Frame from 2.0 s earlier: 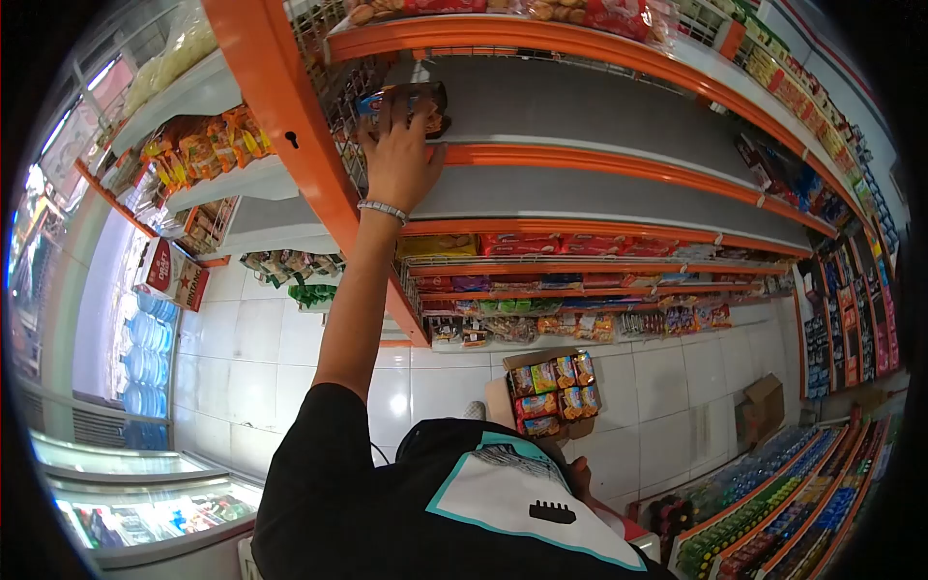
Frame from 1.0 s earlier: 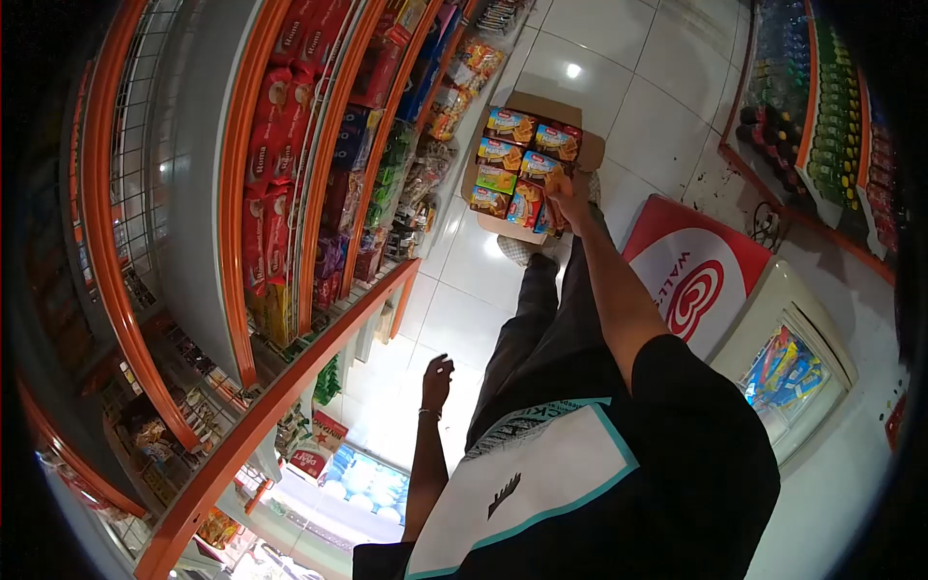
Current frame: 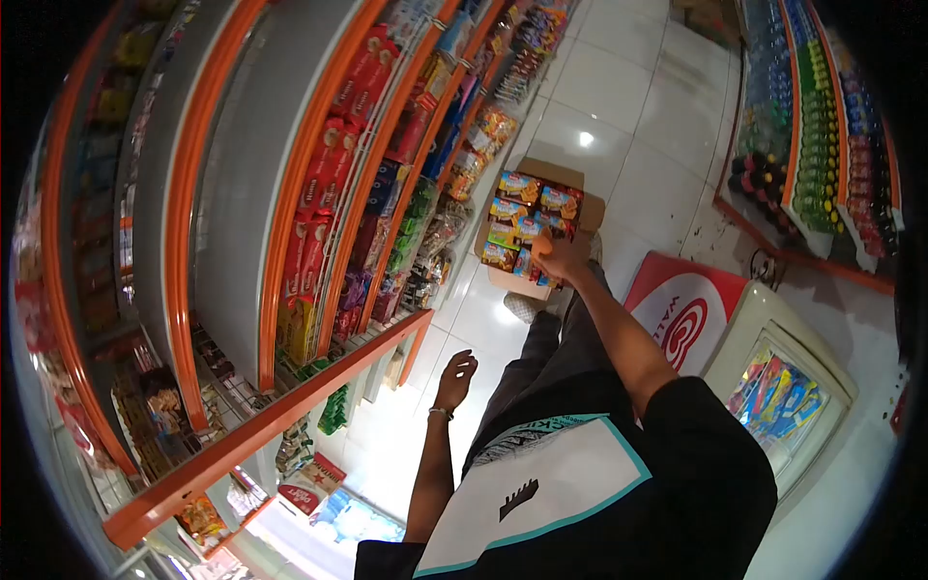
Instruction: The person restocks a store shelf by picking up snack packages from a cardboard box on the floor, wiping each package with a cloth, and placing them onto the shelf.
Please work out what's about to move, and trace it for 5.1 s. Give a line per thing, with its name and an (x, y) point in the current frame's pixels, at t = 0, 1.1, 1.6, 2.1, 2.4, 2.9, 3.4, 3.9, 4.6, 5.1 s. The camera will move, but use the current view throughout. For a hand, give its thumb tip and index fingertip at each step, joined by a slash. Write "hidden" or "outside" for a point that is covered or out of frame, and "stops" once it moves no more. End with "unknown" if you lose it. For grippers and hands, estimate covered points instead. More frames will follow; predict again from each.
brown and blue cracker pack: (160, 394) (160, 394) (162, 403) (146, 342) (144, 329) hidden hidden hidden hidden (123, 362)
brown and blue cracker pack: (535, 265) (376, 338) (442, 305) (394, 327) (397, 337) (393, 335) (401, 333) (398, 345) (292, 371) (330, 365)
orange cloth: (542, 246) (401, 308) (465, 254) (431, 280) (436, 288) (433, 284) (446, 288) (443, 301) (330, 306) (300, 410)
left hand: (475, 362)/(470, 351) (349, 350)/(376, 310) (168, 423)/(145, 416) (136, 343)/(130, 341) (147, 334)/(141, 333) (148, 331)/(141, 330) (115, 300)/(107, 297) (124, 302)/(115, 298) (286, 391)/(262, 340) (293, 367)/(316, 323)
right hand: (535, 259)/(546, 260) (412, 348)/(361, 290) (455, 308)/(431, 246) (416, 320)/(399, 269) (418, 320)/(409, 273) (418, 321)/(405, 269) (422, 326)/(414, 268) (421, 337)/(412, 277) (324, 348)/(302, 278) (317, 423)/(261, 398)

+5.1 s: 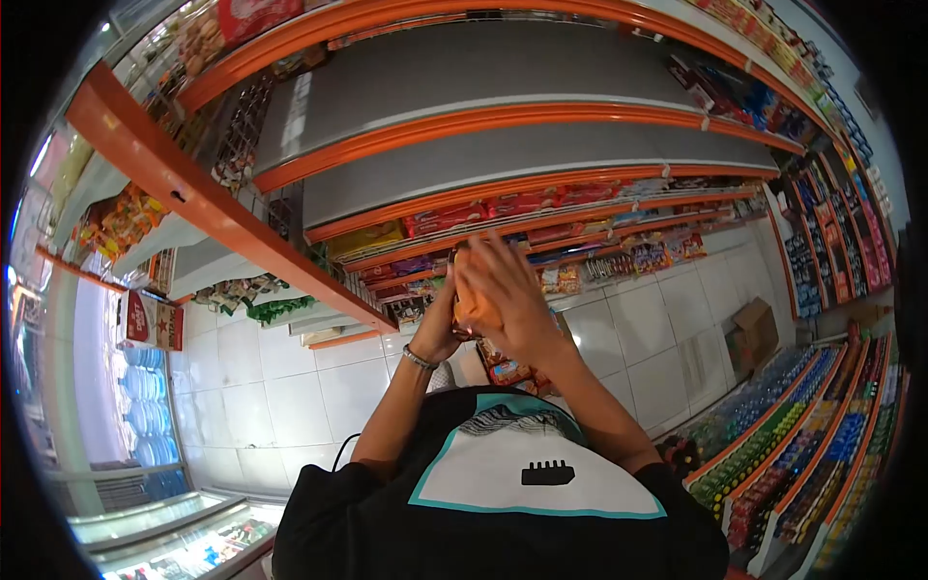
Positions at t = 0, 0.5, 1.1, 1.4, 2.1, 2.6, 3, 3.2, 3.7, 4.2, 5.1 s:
brown and blue cracker pack: (464, 297) (489, 294) (491, 321) (492, 326) (498, 302) (482, 302) (470, 278) (479, 289) (479, 286) (477, 270) (470, 274)
orange cloth: (476, 302) (527, 265) (522, 292) (526, 291) (546, 274) (515, 286) (501, 299) (492, 298) (486, 304) (496, 306) (506, 321)
left hand: (442, 268)/(477, 267) (470, 266)/(504, 270) (493, 296)/(496, 281) (486, 303)/(495, 286) (462, 274)/(489, 271) (458, 275)/(487, 276) (447, 264)/(462, 257) (467, 272)/(467, 251) (446, 272)/(457, 256) (461, 271)/(491, 267) (434, 267)/(469, 258)
right hand: (463, 320)/(460, 263) (512, 280)/(532, 231) (507, 297)/(505, 267) (537, 273)/(511, 269) (538, 279)/(542, 248) (506, 299)/(514, 257) (498, 315)/(500, 274) (487, 319)/(486, 273) (478, 318)/(477, 275) (483, 325)/(498, 283) (521, 290)/(502, 281)

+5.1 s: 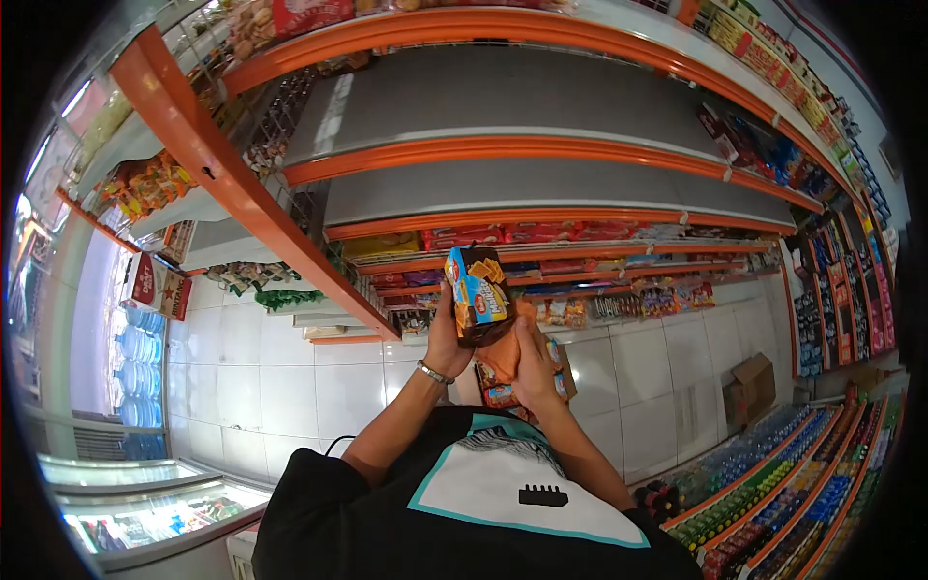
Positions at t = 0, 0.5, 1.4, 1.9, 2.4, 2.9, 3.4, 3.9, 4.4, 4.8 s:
brown and blue cracker pack: (478, 294) (491, 317) (498, 276) (358, 122) (340, 89) (334, 79) (333, 75) (335, 74) (341, 68) (341, 68)
orange cloth: (506, 345) (539, 340) (543, 323) (581, 362) hidden hidden hidden hidden hidden (551, 417)
left hand: (445, 283)/(480, 279) (479, 346)/(474, 267) (496, 308)/(464, 251) (363, 149)/(319, 108) (346, 100)/(327, 62) (380, 90)/(366, 51) (384, 92)/(374, 56) (382, 90)/(367, 63) (503, 216)/(506, 218) (400, 421)/(395, 424)
right hand: (525, 317)/(508, 306) (556, 305)/(529, 296) (581, 302)/(542, 286) (601, 349)/(584, 342) (591, 434)/(568, 446) (581, 440)/(559, 456) (580, 439)/(562, 449) (579, 447)/(562, 455) (558, 457)/(562, 459) (543, 414)/(544, 421)

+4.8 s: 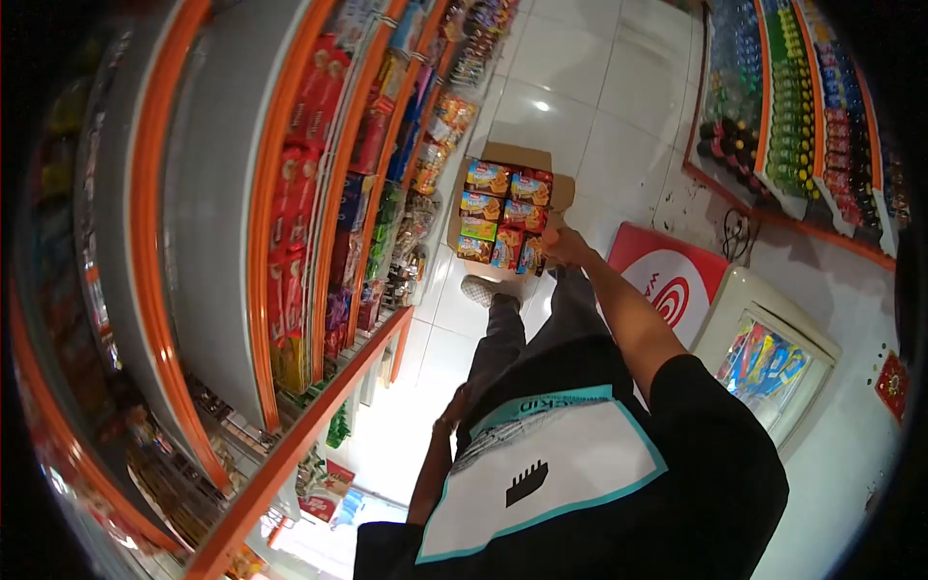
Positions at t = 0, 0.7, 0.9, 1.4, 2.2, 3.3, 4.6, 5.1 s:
brown and blue cracker pack: (532, 255) (532, 254) (530, 254) (535, 258) (462, 306) (387, 358) (361, 379) (373, 355)
orange cloth: (550, 236) (536, 246) (535, 246) (550, 250) (500, 283) (341, 389) (357, 393) (345, 369)
left hand: (474, 390)/(478, 387) (449, 379)/(448, 372) (456, 396)/(454, 389) (455, 384)/(452, 375) (433, 281)/(441, 247) (352, 345)/(369, 309) (334, 377)/(353, 342) (353, 356)/(359, 316)
right hand: (541, 245)/(550, 246) (534, 251)/(540, 250) (530, 248)/(537, 246) (544, 252)/(547, 254) (493, 290)/(487, 286) (343, 398)/(298, 370) (359, 405)/(329, 377) (352, 381)/(310, 354)

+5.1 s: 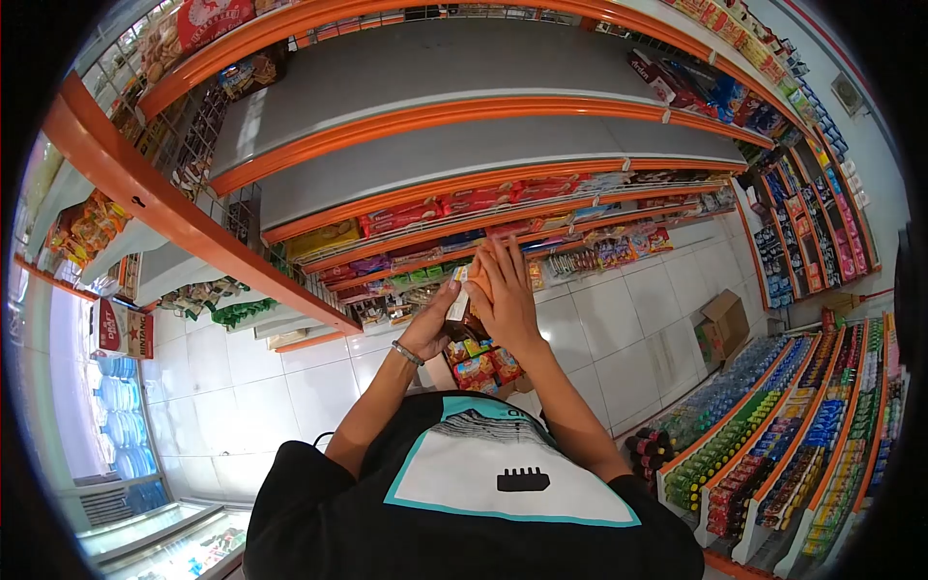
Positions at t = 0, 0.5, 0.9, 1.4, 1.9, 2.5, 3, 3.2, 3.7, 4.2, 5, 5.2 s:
brown and blue cracker pack: (464, 297) (468, 285) (459, 291) (446, 294) (457, 299) (454, 294) (453, 292) (452, 288) (455, 283) (441, 286) (431, 278) (427, 271)
orange cloth: (478, 278) (490, 291) (474, 308) (456, 291) (470, 283) (471, 297) (471, 298) (473, 295) (494, 292) (462, 296) (471, 300) (454, 315)
left hand: (452, 284)/(463, 277) (452, 277)/(455, 259) (437, 281)/(461, 282) (436, 285)/(457, 282) (445, 283)/(458, 277) (474, 318)/(454, 265) (468, 317)/(453, 263) (471, 314)/(458, 261) (470, 307)/(451, 263) (427, 278)/(449, 284) (412, 270)/(439, 275) (415, 263)/(439, 266)
right hand: (469, 288)/(478, 250) (480, 295)/(485, 261) (455, 320)/(464, 284) (450, 302)/(460, 263) (463, 287)/(473, 254) (463, 303)/(465, 270) (460, 310)/(466, 282) (465, 302)/(470, 275) (487, 284)/(486, 266) (452, 307)/(461, 282) (457, 306)/(470, 279) (443, 321)/(448, 297)

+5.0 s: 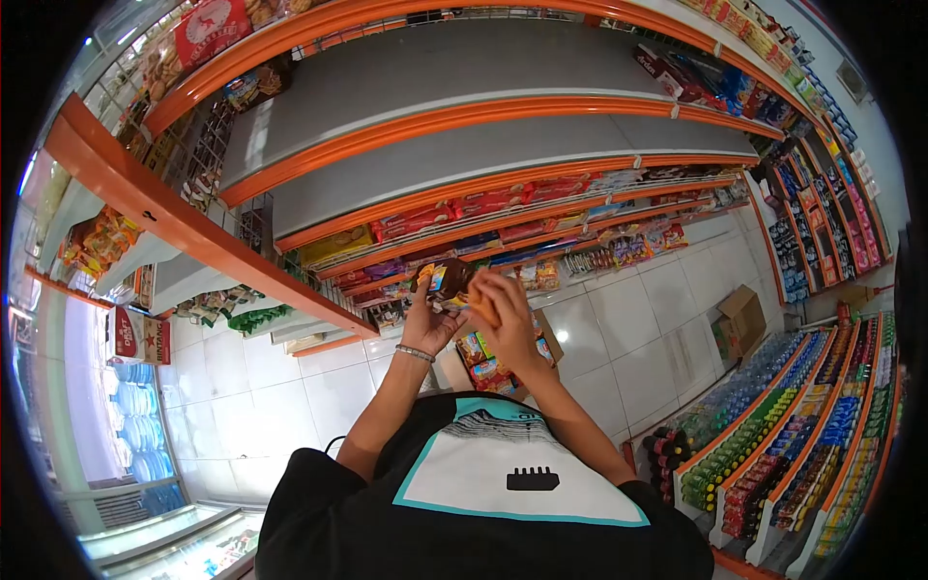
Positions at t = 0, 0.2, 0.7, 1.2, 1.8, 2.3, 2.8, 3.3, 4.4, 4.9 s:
brown and blue cracker pack: (444, 283) (439, 275) (440, 247) (369, 208) (247, 124) (236, 120) (243, 105) (242, 105) hidden hidden
orange cloth: (483, 304) (467, 320) (475, 322) (462, 321) (550, 383) hidden hidden hidden hidden (539, 387)
left hand: (425, 275)/(452, 279) (427, 268)/(452, 270) (435, 271)/(399, 243) (365, 227)/(306, 183) (244, 128)/(251, 95) (304, 121)/(273, 92) (307, 102)/(276, 73) (305, 100)/(265, 71) (427, 292)/(431, 272) (476, 316)/(475, 313)
right hand: (469, 310)/(481, 284) (456, 325)/(460, 302) (464, 300)/(476, 266) (456, 303)/(463, 271) (553, 357)/(550, 360) (555, 398)/(551, 409) (557, 409)/(553, 417) (555, 409)/(557, 418) (549, 408)/(551, 407) (546, 363)/(557, 364)

